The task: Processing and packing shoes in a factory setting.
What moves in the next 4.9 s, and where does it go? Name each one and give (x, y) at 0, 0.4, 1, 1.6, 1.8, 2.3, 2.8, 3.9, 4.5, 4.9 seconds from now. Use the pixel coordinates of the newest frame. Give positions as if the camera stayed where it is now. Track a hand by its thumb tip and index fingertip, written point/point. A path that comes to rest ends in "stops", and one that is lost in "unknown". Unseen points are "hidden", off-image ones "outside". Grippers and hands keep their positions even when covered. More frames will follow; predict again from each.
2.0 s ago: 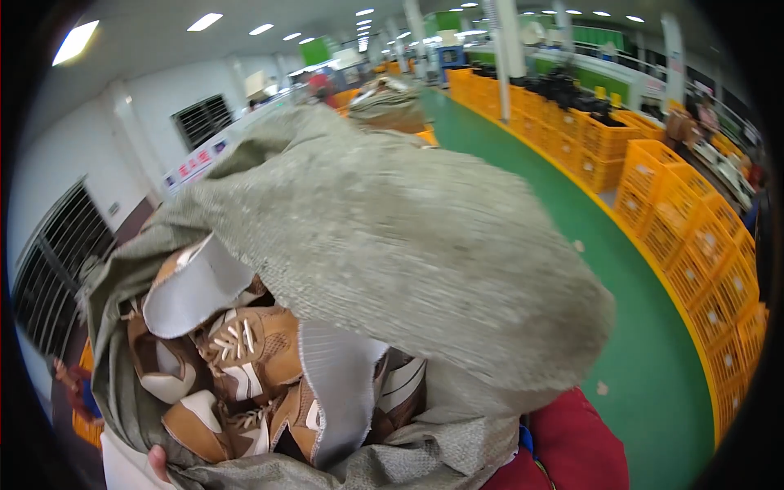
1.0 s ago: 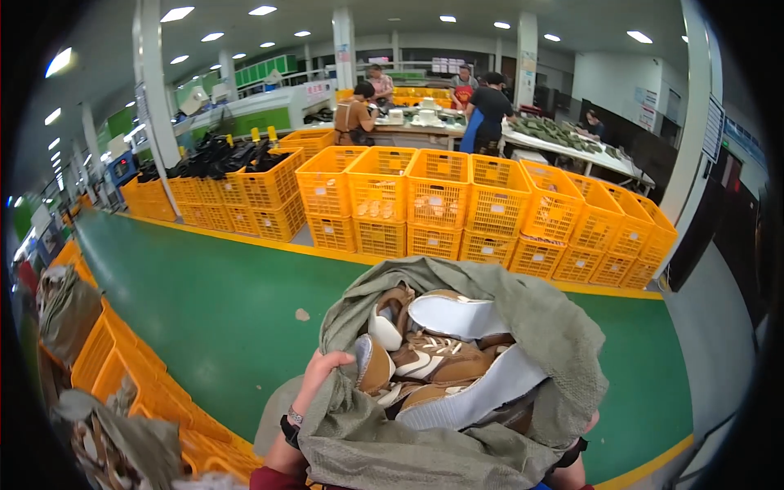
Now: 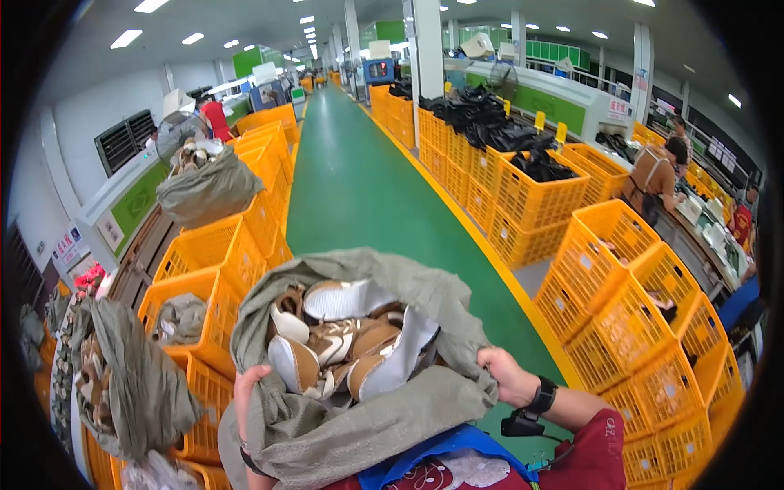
gray-green woven sack of shoes: (361, 361) (362, 281) (354, 199) (332, 166) (320, 157) (278, 143) (238, 143) (248, 173) (240, 170) (240, 170)
left hand: (263, 373)/(269, 353) (291, 246)/(293, 239) (311, 160)/(309, 159) (304, 130)/(304, 130) (295, 128)/(294, 129) (259, 114)/(254, 115) (236, 122)/(235, 122) (251, 146)/(243, 149) (309, 159)/(306, 164) (311, 151)/(308, 157)
right hand: (475, 368)/(451, 354) (456, 277)/(441, 266) (409, 174)/(400, 173) (371, 157)/(369, 155) (355, 137)/(352, 136) (304, 111)/(297, 111) (252, 105)/(253, 105) (244, 141)/(239, 140) (257, 132)/(252, 130) (286, 172)/(287, 179)

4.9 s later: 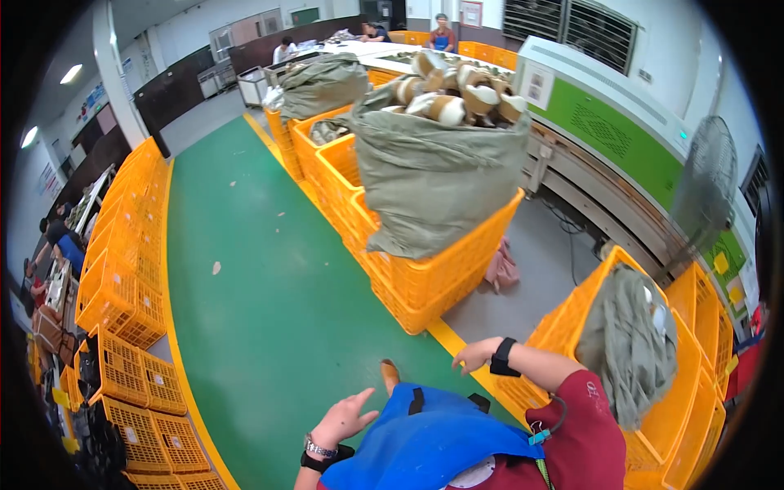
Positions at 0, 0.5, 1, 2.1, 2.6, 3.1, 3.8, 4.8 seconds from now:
left hand: (377, 415)/(371, 390) (233, 350)/(226, 346) (207, 349)/(206, 351) (190, 230)/(190, 234) (231, 125)/(231, 125) (231, 128)/(233, 129) (286, 88)/(291, 88) (305, 84)/(305, 86)
right hand: (464, 374)/(453, 366) (291, 257)/(282, 257) (309, 229)/(308, 231) (255, 114)/(254, 117) (275, 108)/(280, 101) (279, 98)/(281, 95) (262, 86)/(263, 82) (257, 99)/(260, 96)

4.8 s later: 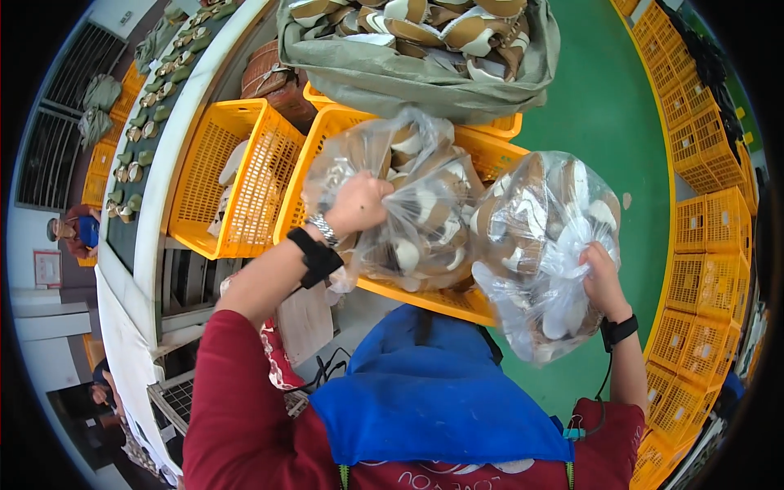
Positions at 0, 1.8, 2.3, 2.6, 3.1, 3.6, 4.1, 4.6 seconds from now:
clear plastic bag of shoes: (545, 251) (254, 286) (230, 279) (184, 269) (143, 237) (141, 225) (140, 222) (132, 214)
clear plastic bag of shoes: (398, 202) (223, 479) (153, 445) (125, 427) (99, 347) (85, 278) (81, 241) (81, 241)
left hand: (377, 205)/(384, 200) outside outside (157, 463)/(159, 473) (92, 386)/(90, 388) (88, 277)/(79, 279) (175, 264)/(167, 252) (141, 235)/(149, 239)
right hand: (591, 275)/(586, 263) (239, 254)/(229, 254) (216, 241)/(209, 241) (182, 239)/(177, 240) (136, 198)/(134, 196) (145, 204)/(142, 203) (147, 205)/(144, 204) (124, 225)/(121, 223)

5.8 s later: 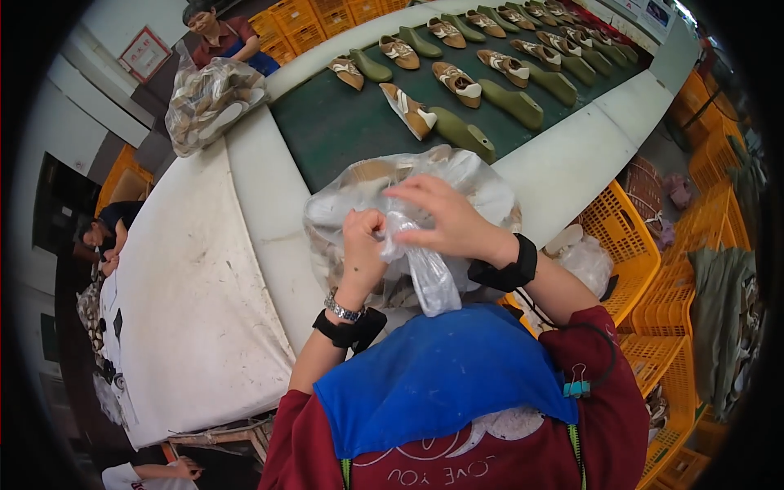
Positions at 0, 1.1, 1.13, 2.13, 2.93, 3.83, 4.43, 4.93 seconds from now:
clear plastic bag of shoes: (410, 227) (445, 233) (452, 229) (551, 257) (504, 255) (446, 243) (440, 245) (410, 263)
left hand: (399, 230)/(381, 235) (345, 236)/(338, 234) (334, 225)/(332, 225) (442, 239)/(443, 224) (374, 312)/(363, 299) (316, 328)/(314, 307) (353, 336)/(332, 331) (337, 259)/(305, 232)
right hand: (407, 224)/(398, 195) (542, 172)/(542, 171) (561, 170)/(560, 168) (581, 267)/(591, 241) (537, 262)/(531, 252) (566, 207)/(572, 199) (550, 237)/(551, 218) (448, 218)/(438, 214)

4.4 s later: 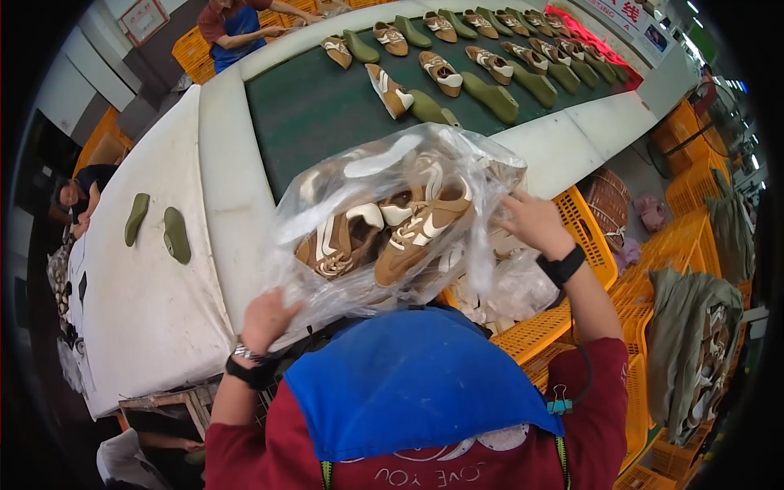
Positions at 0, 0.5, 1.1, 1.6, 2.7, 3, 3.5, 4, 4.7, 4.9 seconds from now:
clear plastic bag of shoes: (392, 223) (360, 233) (370, 218) (390, 230) (415, 231) (424, 229) (433, 221) stops
brown and white sneaker upper: hidden hidden (312, 213) (312, 213) (312, 213) (351, 194) (264, 163) (235, 217) (236, 232) (238, 235)
left hand: (297, 306)/(277, 300) (289, 226)/(262, 196) (256, 182)/(217, 161) (295, 200)/(285, 208) (306, 262)/(303, 251) (316, 261)/(315, 250) (296, 223)/(265, 167) (222, 230)/(259, 210) (214, 240)/(210, 229) (204, 237)/(197, 228)
right hand: (505, 228)/(509, 210) (399, 191)/(391, 187) (409, 156)/(392, 131) (419, 146)/(419, 151) (466, 165)/(456, 147) (382, 173)/(386, 161) (260, 151)/(263, 111) (240, 229)/(220, 181) (236, 235)/(224, 226) (245, 251)/(236, 253)

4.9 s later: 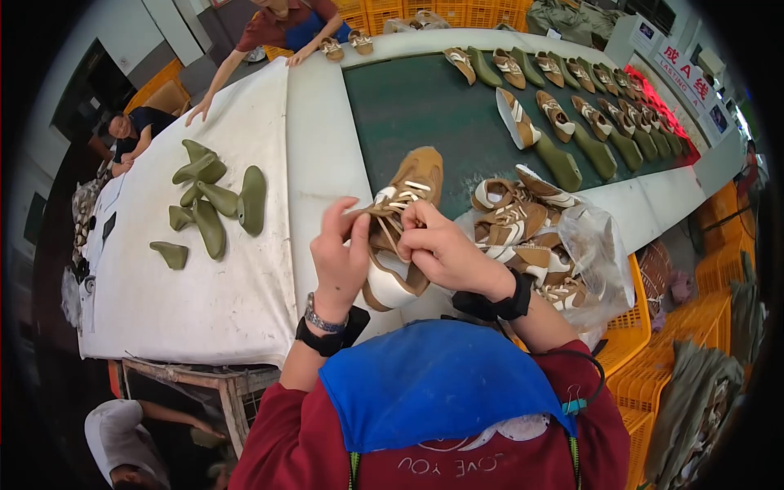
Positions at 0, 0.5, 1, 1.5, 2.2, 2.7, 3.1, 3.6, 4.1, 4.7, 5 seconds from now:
brown and white sneaker upper: (402, 227) (411, 221) (380, 205) (376, 188) (340, 228) (364, 221) (386, 175) (466, 124) (383, 136) (395, 139) (395, 139)
green plastic shoe last: (252, 200) (252, 200) (252, 200) (252, 200) (252, 200) (259, 198) (351, 179) (420, 175) (424, 183) stops
brown and white sneaker upper: (546, 189) (546, 189) (546, 189) (546, 189) (546, 189) (546, 189) (546, 189) (546, 189) (546, 189) (536, 187) (580, 139)
left hand: (366, 217)/(358, 203) (377, 232)/(394, 220) (348, 228)/(350, 221) (376, 230)/(365, 235) (340, 240)/(329, 218) (254, 213)/(238, 213) (348, 201)/(333, 202) (432, 215)/(414, 184) (394, 256)/(393, 236) (370, 285)/(369, 264) (390, 263)/(391, 239)
right hand: (418, 247)/(408, 247) (435, 218)/(441, 209) (411, 237)/(419, 193) (412, 219)/(413, 196) (366, 281)/(366, 267) (389, 275)/(388, 267) (405, 223)/(408, 219) (479, 183)/(483, 178) (400, 169)/(392, 161) (538, 195)/(539, 191) (595, 141)/(590, 142)

